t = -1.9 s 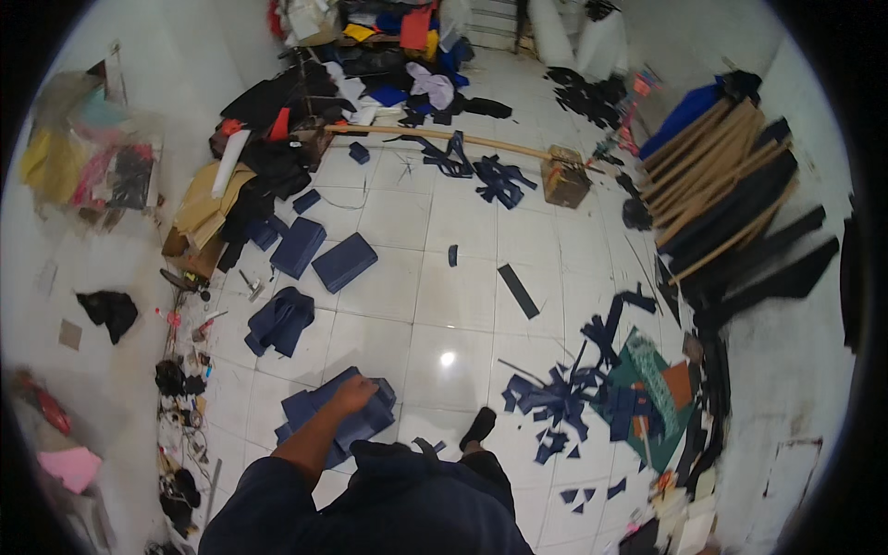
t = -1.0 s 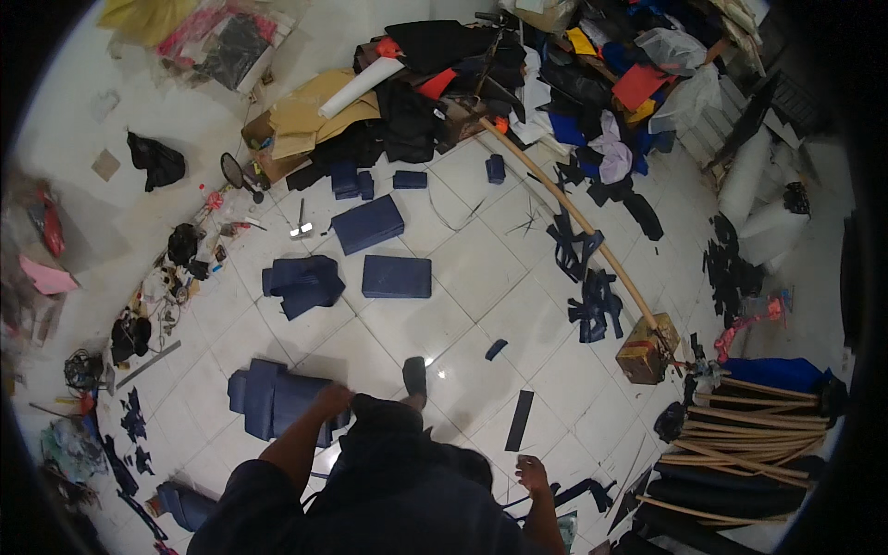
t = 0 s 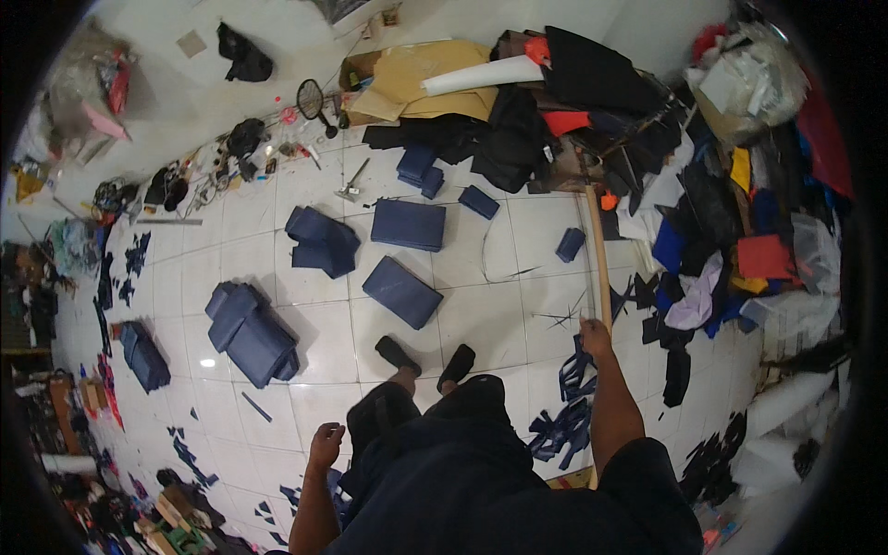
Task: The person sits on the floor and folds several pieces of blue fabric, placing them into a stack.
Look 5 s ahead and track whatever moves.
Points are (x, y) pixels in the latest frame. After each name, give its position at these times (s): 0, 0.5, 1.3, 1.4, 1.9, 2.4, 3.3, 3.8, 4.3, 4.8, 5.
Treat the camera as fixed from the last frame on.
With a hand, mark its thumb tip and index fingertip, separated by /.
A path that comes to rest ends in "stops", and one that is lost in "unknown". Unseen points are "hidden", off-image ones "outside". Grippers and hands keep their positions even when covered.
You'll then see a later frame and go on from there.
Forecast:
left hand: (340, 427)/(336, 426) (348, 431)/(347, 435) (326, 434)/(327, 438) (337, 441)/(339, 446) (349, 445)/(353, 448) (300, 461)/(305, 462) (378, 400)/(379, 397) (408, 325)/(402, 320) (411, 311)/(398, 307) (414, 310)/(406, 309) (413, 308)/(409, 306)
right hand: (577, 321)/(576, 328) (470, 339)/(480, 338) (453, 322)/(463, 319) (454, 315)/(464, 313) (483, 306)/(494, 303) (360, 378)/(374, 364) (416, 415)/(422, 416) (431, 285)/(442, 275) (428, 281)/(435, 274) (429, 276)/(439, 273) (424, 275)/(437, 273)

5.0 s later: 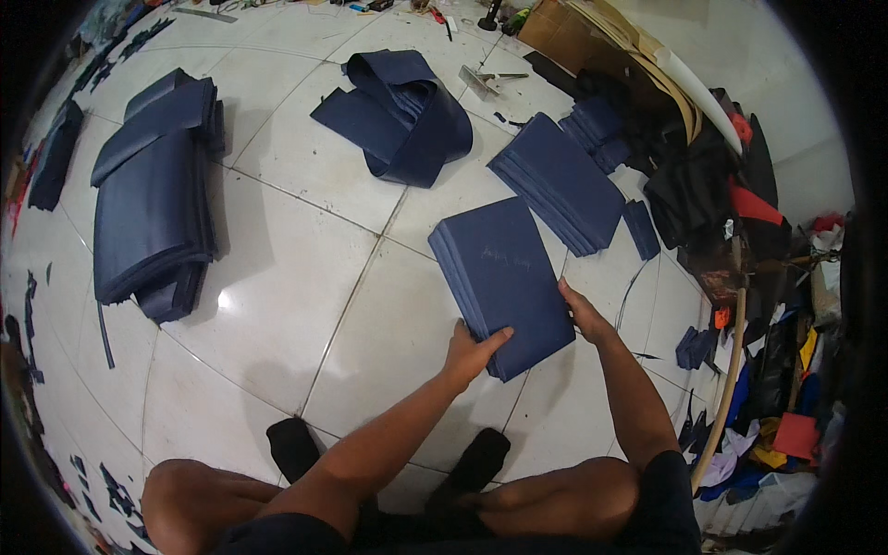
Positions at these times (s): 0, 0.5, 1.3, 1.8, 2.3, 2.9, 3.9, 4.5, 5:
thick stack of navy fabric rectangles: (502, 284) (492, 293) (335, 320) (344, 318) stops
navy fabric piece with white writing: hidden hidden (334, 319) (342, 315) (342, 315) (342, 315) (347, 305) (317, 321) (228, 407)
left hand: (513, 330)/(480, 320) (493, 343)/(458, 330) (328, 369)/(322, 364) (286, 374)/(301, 365) (374, 410)/(375, 400) (374, 406)/(377, 393) (312, 397)/(320, 390) (294, 355)/(302, 331) (227, 432)/(216, 411)
right hand: (560, 277)/(553, 289) (541, 277)/(528, 297) (386, 286)/(392, 302) (441, 348)/(449, 334) (432, 382)/(435, 376) (420, 352)/(426, 353) (406, 341)/(410, 326) (389, 359)/(395, 324) (402, 341)/(411, 310)

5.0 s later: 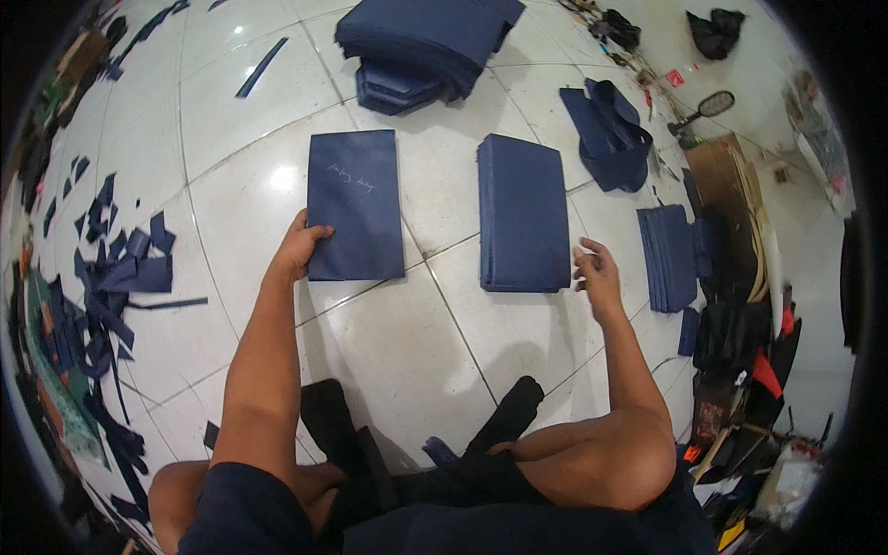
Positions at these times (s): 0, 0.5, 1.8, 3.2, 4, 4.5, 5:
thin bunch of plain navy fabric rectangles: (527, 212) (527, 212) (542, 207) (478, 175) (352, 209) stops
left hand: (339, 220)/(333, 201) (472, 249)/(456, 243) (545, 256)/(519, 245) (452, 235)/(437, 189) (323, 258)/(313, 248) (424, 228)/(405, 207) (520, 258)/(493, 238)
right hand: (574, 254)/(578, 244) (575, 255)/(575, 256) (586, 250)/(581, 262) (512, 224)/(524, 223) (382, 254)/(401, 248) (546, 220)/(551, 225) (573, 250)/(582, 253)

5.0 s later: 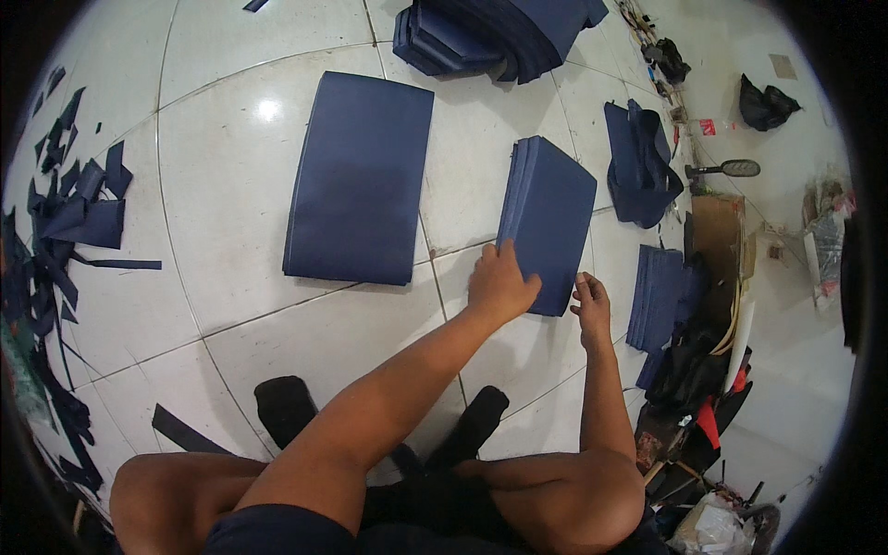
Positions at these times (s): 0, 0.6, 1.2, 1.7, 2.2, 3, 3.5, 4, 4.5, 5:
medium bunch of plain navy fabric rectangles: hidden hidden hidden hidden (547, 221) (546, 226) (544, 224) (551, 220) (581, 212) (642, 281)
left hand: (531, 277)/(504, 245) (532, 192)/(508, 165) (525, 193)/(511, 169) (520, 192)/(508, 169) (520, 195)/(512, 168) (531, 207)/(520, 179) (535, 204)/(523, 177) (546, 207)/(530, 178) (572, 206)/(566, 187) (608, 296)/(617, 272)
right hand: (579, 276)/(582, 277) (575, 170)/(578, 161) (548, 128)/(539, 148) (554, 128)/(544, 147) (563, 127)/(549, 145) (548, 133)/(542, 141) (552, 132)/(540, 141) (560, 131)/(550, 134) (600, 179)/(588, 158) (662, 298)/(668, 269)

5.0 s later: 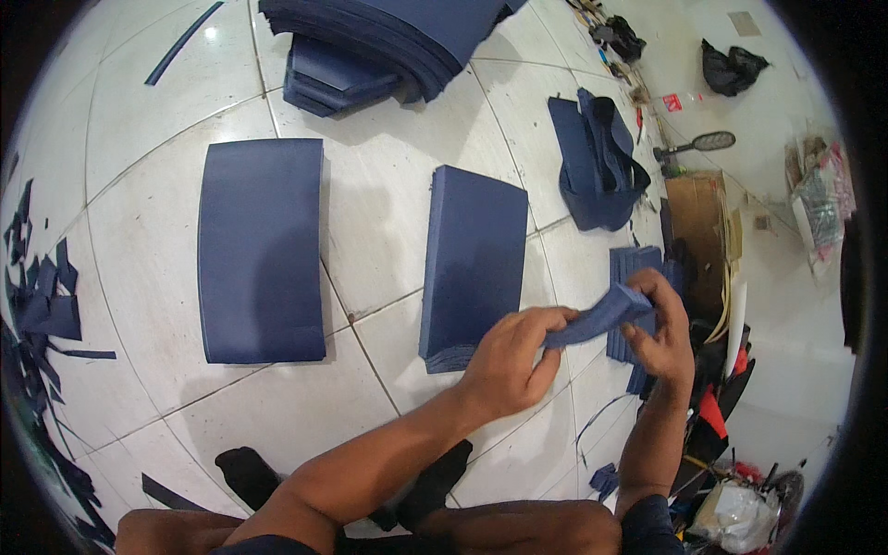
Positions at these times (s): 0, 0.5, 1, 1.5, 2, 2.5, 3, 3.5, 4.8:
medium bunch of plain navy fabric rectangles: (594, 321) (590, 485) (584, 458) (503, 416) (487, 412) (488, 419) (491, 422) (486, 416) (525, 425)
left hand: (550, 347)/(557, 319) (552, 495)/(578, 462) (498, 448)/(501, 431) (454, 412)/(444, 395) (436, 402)/(426, 377) (439, 393)/(432, 371) (452, 380)/(440, 371) (453, 375)/(429, 368) (490, 397)/(486, 378)
right hand: (624, 335)/(630, 297) (626, 500)/(650, 482) (631, 461)/(643, 440) (545, 391)/(545, 386) (523, 390)/(525, 383) (527, 411)/(526, 403) (529, 419)/(526, 409) (523, 414)/(527, 403) (538, 430)/(549, 416)

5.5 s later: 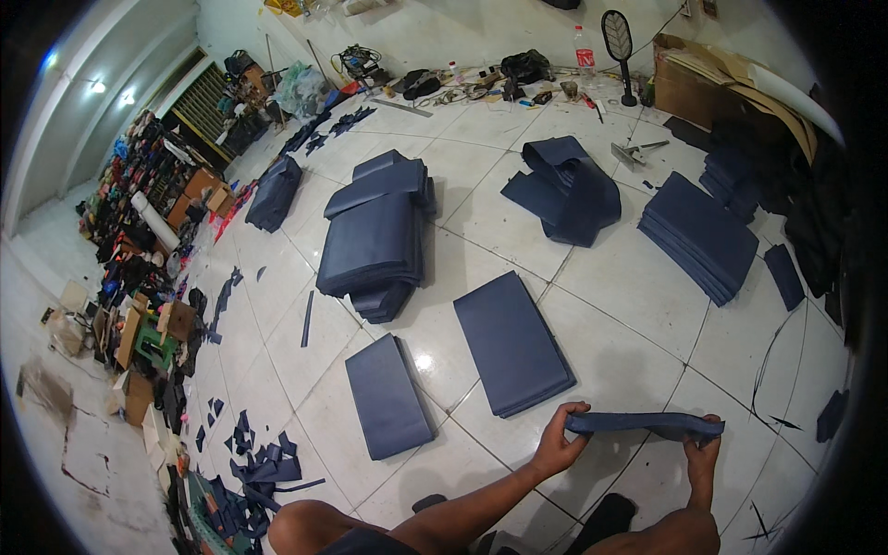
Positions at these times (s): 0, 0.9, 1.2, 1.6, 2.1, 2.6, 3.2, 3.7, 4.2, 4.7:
medium bunch of plain navy fabric rectangles: (644, 426) (639, 426) (616, 448) stops
left hand: (589, 430)/(584, 408) (588, 420)/(578, 407) (570, 433)/(560, 427) (567, 436)/(545, 403) (647, 431)/(639, 432) (651, 415)/(641, 434) (651, 417)/(641, 435) (646, 422)/(639, 437) stops
right hand: (684, 441)/(703, 417) (683, 429)/(694, 411) (662, 440)/(672, 427) (656, 442)/(667, 434) (652, 445)/(665, 435) (665, 441)/(677, 420) (662, 446)/(667, 432) (668, 439)/(672, 431) (668, 440)/(674, 429) (660, 447)/(676, 426)

